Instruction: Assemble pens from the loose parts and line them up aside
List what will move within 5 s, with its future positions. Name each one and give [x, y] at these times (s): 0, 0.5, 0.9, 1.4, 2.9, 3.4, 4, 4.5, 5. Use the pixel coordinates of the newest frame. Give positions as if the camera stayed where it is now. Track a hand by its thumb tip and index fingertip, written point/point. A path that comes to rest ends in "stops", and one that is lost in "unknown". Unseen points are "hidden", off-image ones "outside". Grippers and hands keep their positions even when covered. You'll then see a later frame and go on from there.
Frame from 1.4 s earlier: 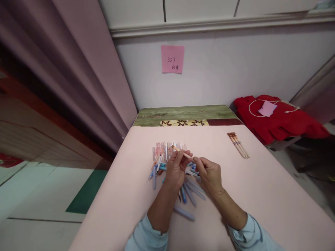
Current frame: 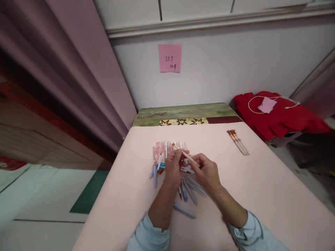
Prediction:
peach pen with brown top: [186, 155] [185, 155] [186, 155] [188, 158] [197, 157] [199, 156] [198, 157] [196, 157] [191, 162]
left hand: [182, 150]/[186, 151] [184, 152]/[187, 152] [186, 153]/[187, 154] [188, 154]/[190, 156] [184, 150]/[179, 149] [185, 141]/[182, 138] [183, 143]/[181, 139] [185, 145]/[184, 141] [182, 149]/[178, 145]
right hand: [189, 161]/[192, 163] [190, 161]/[189, 168] [187, 162]/[189, 163] [190, 161]/[191, 170] [204, 161]/[200, 162] [206, 158]/[203, 162] [207, 159]/[203, 164] [205, 160]/[200, 164] [195, 171]/[194, 166]

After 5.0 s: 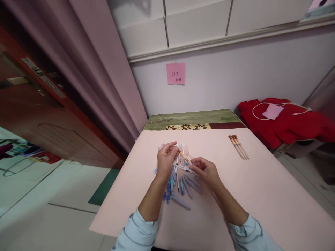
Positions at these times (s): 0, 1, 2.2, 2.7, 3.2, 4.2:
peach pen with brown top: [187, 159] [189, 154] [242, 143] [241, 143] [242, 143] [240, 140]
left hand: [179, 147]/[177, 144] [170, 149]/[165, 143] [142, 165]/[137, 162] stops
right hand: [190, 167]/[191, 164] [192, 162]/[193, 163] [246, 145]/[249, 149] [248, 147]/[248, 150] [247, 147]/[248, 150] [239, 147]/[241, 148]

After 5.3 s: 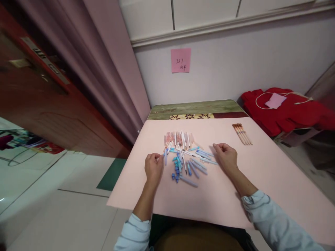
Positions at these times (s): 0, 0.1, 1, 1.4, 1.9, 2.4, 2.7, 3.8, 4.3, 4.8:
white ink refill: [184, 162] [184, 162] [184, 162] [184, 162] [184, 162] [184, 162] [184, 162] [185, 162] [187, 154] [177, 155]
left hand: [161, 156]/[161, 159] [163, 157]/[162, 162] [156, 164]/[156, 166] [160, 159]/[159, 163] [180, 153]/[181, 156] [172, 150]/[173, 150] [161, 158]/[161, 157] [157, 157]/[157, 155] [159, 156]/[158, 154] [179, 161]/[178, 162]
right hand: [215, 145]/[215, 148] [215, 145]/[216, 148] [214, 147]/[215, 151] [214, 147]/[215, 151] [213, 147]/[214, 151] [214, 146]/[214, 150] [216, 147]/[216, 149] [184, 157]/[187, 160] [188, 149]/[190, 154] [178, 154]/[180, 158]

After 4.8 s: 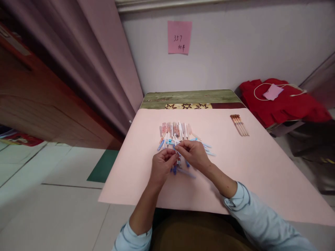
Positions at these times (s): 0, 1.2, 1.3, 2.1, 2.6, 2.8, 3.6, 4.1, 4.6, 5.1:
white ink refill: [175, 148] [156, 156] [156, 156] [152, 157] [150, 156] [152, 156] [155, 155] [153, 154] stops
left hand: [178, 154]/[176, 155] [157, 155]/[156, 157] [156, 155]/[155, 157] [154, 155]/[154, 153] [154, 153]/[154, 153] [157, 153]/[157, 153] [159, 153]/[159, 154] [155, 154]/[155, 156] stops
right hand: [176, 147]/[178, 151] [202, 166]/[204, 170] [200, 167]/[202, 170] [196, 169]/[199, 175] [198, 174]/[202, 181] [200, 171]/[207, 181] [201, 169]/[207, 179] [210, 164]/[211, 174] [222, 155]/[219, 162] [213, 155]/[213, 153]

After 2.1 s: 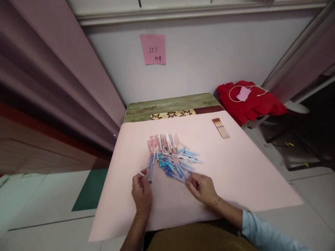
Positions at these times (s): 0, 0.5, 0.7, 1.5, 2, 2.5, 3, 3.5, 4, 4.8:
white ink refill: [145, 176] [144, 175] [147, 174] [148, 175] [146, 175] [145, 176] [145, 175] [150, 160] [164, 161] [163, 160]
light blue pen barrel: [196, 161] [196, 161] [196, 161] [196, 161] [196, 161] [196, 161] [196, 160] [198, 159] [203, 157] [201, 155]
left hand: [146, 176]/[146, 173] [146, 175]/[146, 173] [149, 174]/[149, 173] [151, 174]/[151, 174] [147, 175]/[148, 176] [147, 176]/[146, 177] [147, 175]/[146, 176] [153, 161]/[151, 162] [166, 162]/[164, 161] [166, 161]/[165, 159]
right hand: [189, 182]/[192, 187] [191, 187]/[196, 193] [193, 184]/[200, 192] [194, 181]/[200, 189] [201, 176]/[203, 184] [210, 165]/[209, 171] [203, 163]/[202, 160] [204, 162]/[204, 162] [209, 160]/[207, 158] [207, 158]/[204, 158]

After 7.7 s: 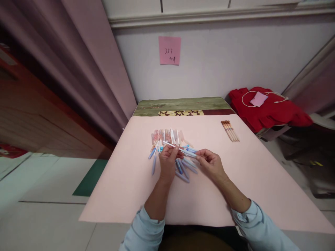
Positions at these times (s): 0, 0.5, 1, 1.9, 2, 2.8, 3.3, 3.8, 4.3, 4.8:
white ink refill: [175, 147] [186, 151] [200, 144] [204, 144] [204, 144] [203, 150] [205, 152] stops
light blue pen barrel: [191, 153] [193, 158] [202, 149] [207, 149] [207, 149] [207, 152] [210, 154] stops
pen cap with turquoise top: hidden hidden hidden [174, 145] [169, 143] [164, 148] [152, 147] [150, 147] [153, 148] [154, 148]
left hand: [179, 147]/[178, 149] [187, 153]/[187, 151] [179, 147]/[182, 147] [176, 143]/[173, 142] [171, 144]/[168, 143] [166, 150]/[165, 148] [152, 148]/[153, 145] [151, 148]/[151, 145] [155, 148]/[155, 146] [155, 148]/[155, 146]
right hand: [196, 157]/[196, 157] [192, 162]/[192, 159] [203, 152]/[203, 153] [209, 152]/[207, 153] [210, 152]/[208, 153] [206, 154]/[204, 154] [197, 161]/[195, 161] [192, 164]/[189, 162] [199, 161]/[194, 159] [181, 169]/[175, 164]

